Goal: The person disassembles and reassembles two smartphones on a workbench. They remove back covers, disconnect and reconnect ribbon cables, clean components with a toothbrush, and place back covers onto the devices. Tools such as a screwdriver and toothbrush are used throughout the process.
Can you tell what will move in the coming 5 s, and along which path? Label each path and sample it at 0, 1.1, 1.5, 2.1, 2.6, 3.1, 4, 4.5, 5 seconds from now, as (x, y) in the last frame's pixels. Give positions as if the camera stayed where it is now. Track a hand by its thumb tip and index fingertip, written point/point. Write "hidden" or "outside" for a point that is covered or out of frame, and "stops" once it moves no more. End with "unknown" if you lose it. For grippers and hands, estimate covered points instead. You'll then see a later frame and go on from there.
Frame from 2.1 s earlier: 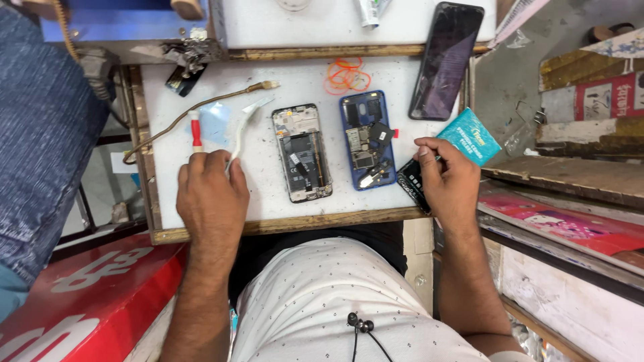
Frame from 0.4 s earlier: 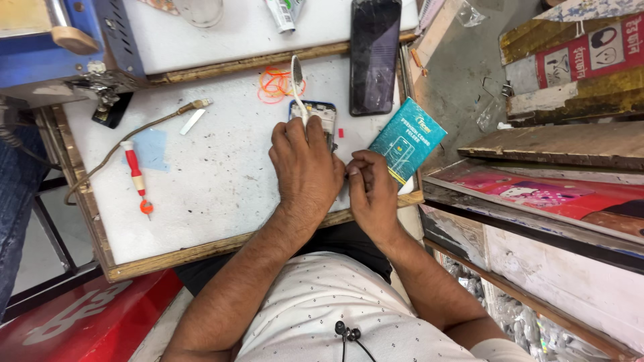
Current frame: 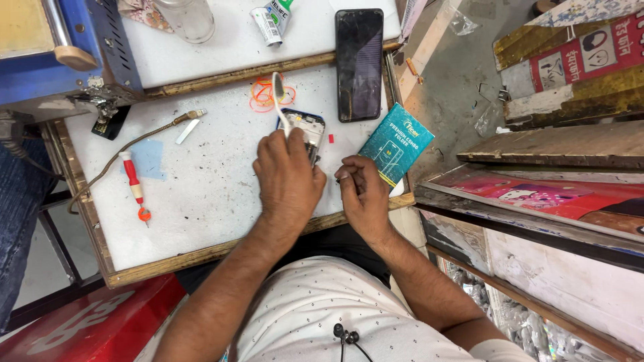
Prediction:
white toothbrush: (283, 119) (293, 43) (297, 12) (286, 89) (112, 181) (94, 193) (87, 197) stops
phone frame with black battery: (305, 136) (321, 77) (328, 49) (306, 117) (282, 140) stops
blue phone body with circuit board: (293, 117) hidden hidden hidden (252, 148) stops
black smartphone: (359, 64) (359, 64) (359, 64) (380, 68) (326, 180) (286, 201) (268, 191) (234, 218) (278, 200)
teal and black screen package: (392, 150) (392, 150) (399, 139) (375, 154) stops
small thin metal blade: (187, 131) (187, 131) (187, 131) (187, 131) (187, 131) (187, 131) (187, 131) (187, 131) (207, 167)
right hand: (346, 173)/(347, 161) (341, 178)/(339, 170) (376, 150)/(376, 141) (397, 72)/(397, 57) (337, 179)/(326, 165) (303, 195)/(298, 182) (303, 193)/(294, 178) (265, 224)/(252, 195) (299, 187)/(286, 181)

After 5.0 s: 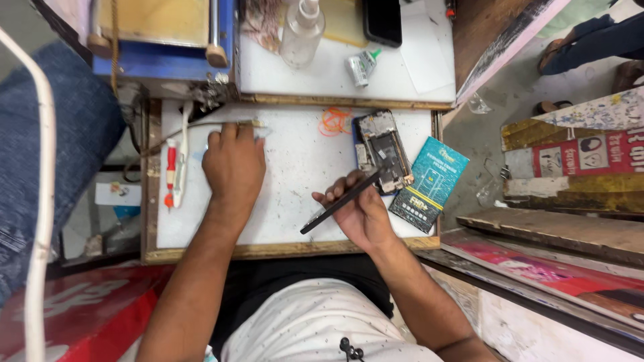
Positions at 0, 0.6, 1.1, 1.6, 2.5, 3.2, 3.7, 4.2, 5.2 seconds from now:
black smartphone: (342, 201) (348, 172) (308, 180) (339, 173) (332, 186) (335, 189) (332, 198) (321, 206) (332, 193)
small thin metal blade: (273, 163) (293, 210) hidden hidden hidden hidden hidden hidden (274, 180)
left hand: (261, 143)/(249, 131) (294, 212)/(299, 207) (295, 190)/(294, 179) (303, 174)/(304, 167) (317, 197)/(320, 184) (318, 214)/(324, 192) (317, 200)/(321, 197) (310, 202)/(317, 200) (290, 169)/(293, 162)
right hand: (364, 194)/(350, 187) (361, 175)/(350, 166) (337, 196)/(353, 153) (359, 178)/(374, 157) (341, 200)/(355, 183) (332, 206)/(355, 188) (331, 211)/(354, 194) (327, 218)/(351, 199) (324, 190)/(326, 149)

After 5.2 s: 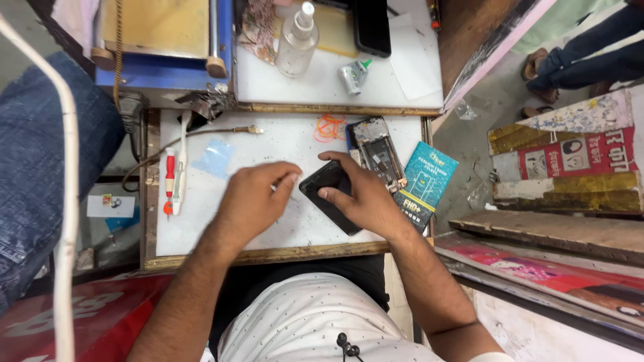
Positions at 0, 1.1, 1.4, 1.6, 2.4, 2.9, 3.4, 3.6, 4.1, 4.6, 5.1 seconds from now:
black smartphone: (332, 197) (328, 205) (329, 202) (329, 204) (340, 188) (291, 206) (291, 222) (294, 225) (301, 226) (299, 221) (302, 220)
small thin metal blade: (275, 187) hidden hidden hidden hidden hidden hidden hidden (331, 243) (330, 239) hidden
SIM card tray: hidden hidden hidden (287, 188) (283, 189) (271, 182) stops
left hand: (291, 176)/(293, 169) (285, 191)/(283, 191) (292, 185)/(293, 182) (283, 186)/(289, 183) (302, 197)/(290, 173) (255, 188)/(271, 179) (263, 195)/(286, 166) (264, 197)/(293, 166) (277, 199)/(298, 162) (282, 203)/(287, 160) (282, 200)/(288, 164)
right hand: (324, 195)/(325, 156) (304, 192)/(305, 163) (302, 191)/(303, 161) (303, 193)/(302, 165) (352, 200)/(371, 184) (344, 239)/(335, 223) (323, 271)/(317, 253) (322, 277)/(317, 261) (332, 281)/(330, 261) (341, 270)/(334, 258) (348, 260)/(338, 249)

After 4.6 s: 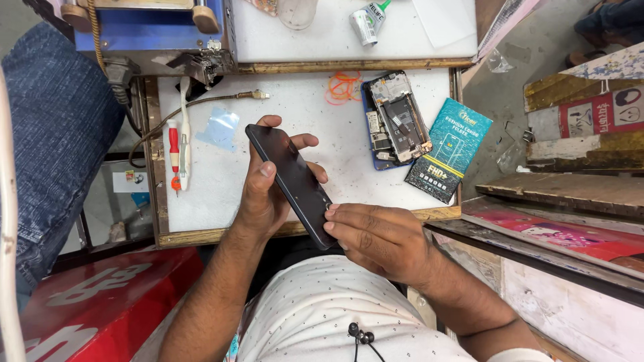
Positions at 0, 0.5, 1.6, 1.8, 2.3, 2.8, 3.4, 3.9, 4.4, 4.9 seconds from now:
black smartphone: (293, 186) (297, 185) (302, 181) (298, 177) (298, 177) (289, 168) (299, 170) (302, 175) (307, 179) (314, 182)
dark phone back cover: (295, 185) (299, 183) (303, 178) (300, 175) (299, 175) (290, 166) (296, 165) (300, 167) (303, 169) (309, 172)
left hand: (271, 166)/(279, 118) (273, 163)/(282, 124) (288, 175)/(273, 119) (287, 169)/(267, 113) (287, 169)/(268, 116) (285, 169)/(247, 118) (310, 176)/(270, 128) (324, 183)/(282, 133) (321, 182)/(287, 130) (329, 190)/(300, 133)
right hand: (342, 238)/(331, 225) (350, 227)/(337, 215) (355, 229)/(339, 200) (352, 230)/(337, 201) (353, 216)/(342, 204) (347, 202)/(341, 195) (342, 197)/(325, 174) (333, 193)/(324, 173) (333, 185)/(327, 174) (321, 189)/(304, 154)

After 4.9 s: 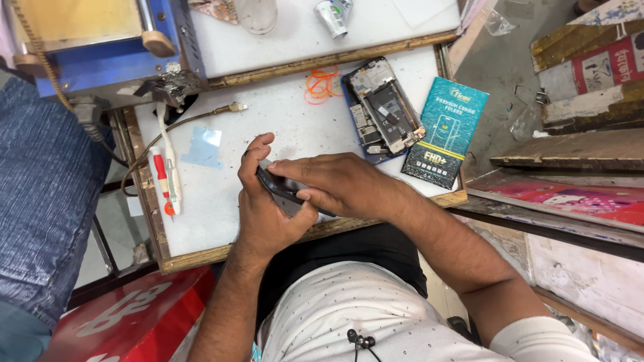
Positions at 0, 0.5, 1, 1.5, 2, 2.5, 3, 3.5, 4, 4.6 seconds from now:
black smartphone: (290, 193) (286, 195) (279, 198) (267, 196) (261, 197) (257, 200) (213, 230) (353, 181) (356, 208) (358, 199)
dark phone back cover: (286, 183) (273, 174) (273, 165) (279, 159) (284, 151) (301, 129) (288, 135) (290, 135) (290, 135) (298, 146)
SIM card tray: (257, 160) (257, 160) (257, 160) (257, 160) (257, 160) (257, 160) (257, 160) (257, 160) (274, 158) (288, 153)
left hand: (311, 197)/(264, 147) (307, 199)/(252, 151) (288, 218)/(231, 165) (267, 220)/(218, 161) (254, 210)/(217, 163) (250, 214)/(208, 172) (203, 245)/(141, 205) (245, 179)/(237, 151) (278, 164)/(272, 158) (287, 173)/(295, 124)
right hand: (298, 199)/(274, 167) (297, 183)/(276, 162) (302, 169)/(280, 154) (306, 171)/(286, 142) (311, 158)/(300, 142) (321, 132)/(311, 113) (302, 147)/(298, 111) (386, 187)/(382, 162) (386, 199)/(375, 182) (387, 190)/(376, 175)

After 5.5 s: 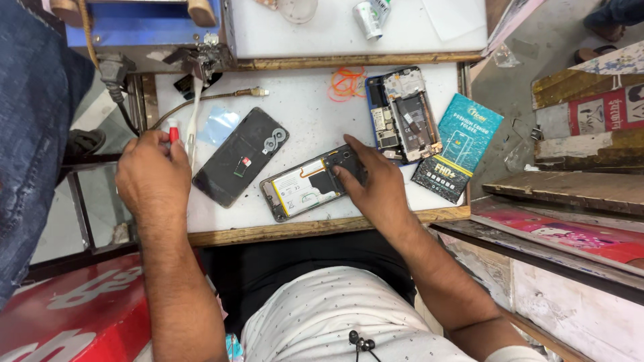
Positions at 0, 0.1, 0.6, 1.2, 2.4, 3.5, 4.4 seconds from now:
black smartphone: (314, 183) (313, 184) (325, 184) (328, 183) (333, 183) (329, 183) (313, 188)
red and cream screwdriver: (174, 137) (168, 137) (306, 167) (320, 162) hidden hidden (300, 155)
left hand: (175, 146)/(163, 141) (169, 143)/(156, 138) (311, 162)/(290, 146) (331, 162)/(315, 146) (342, 161)/(340, 151) (339, 167)/(345, 145) (312, 155)/(299, 125)
right hand: (339, 172)/(348, 139) (339, 178)/(346, 144) (352, 194)/(365, 161) (354, 196)/(370, 159) (352, 197)/(362, 161) (341, 199)/(335, 185) (344, 185)/(341, 170)

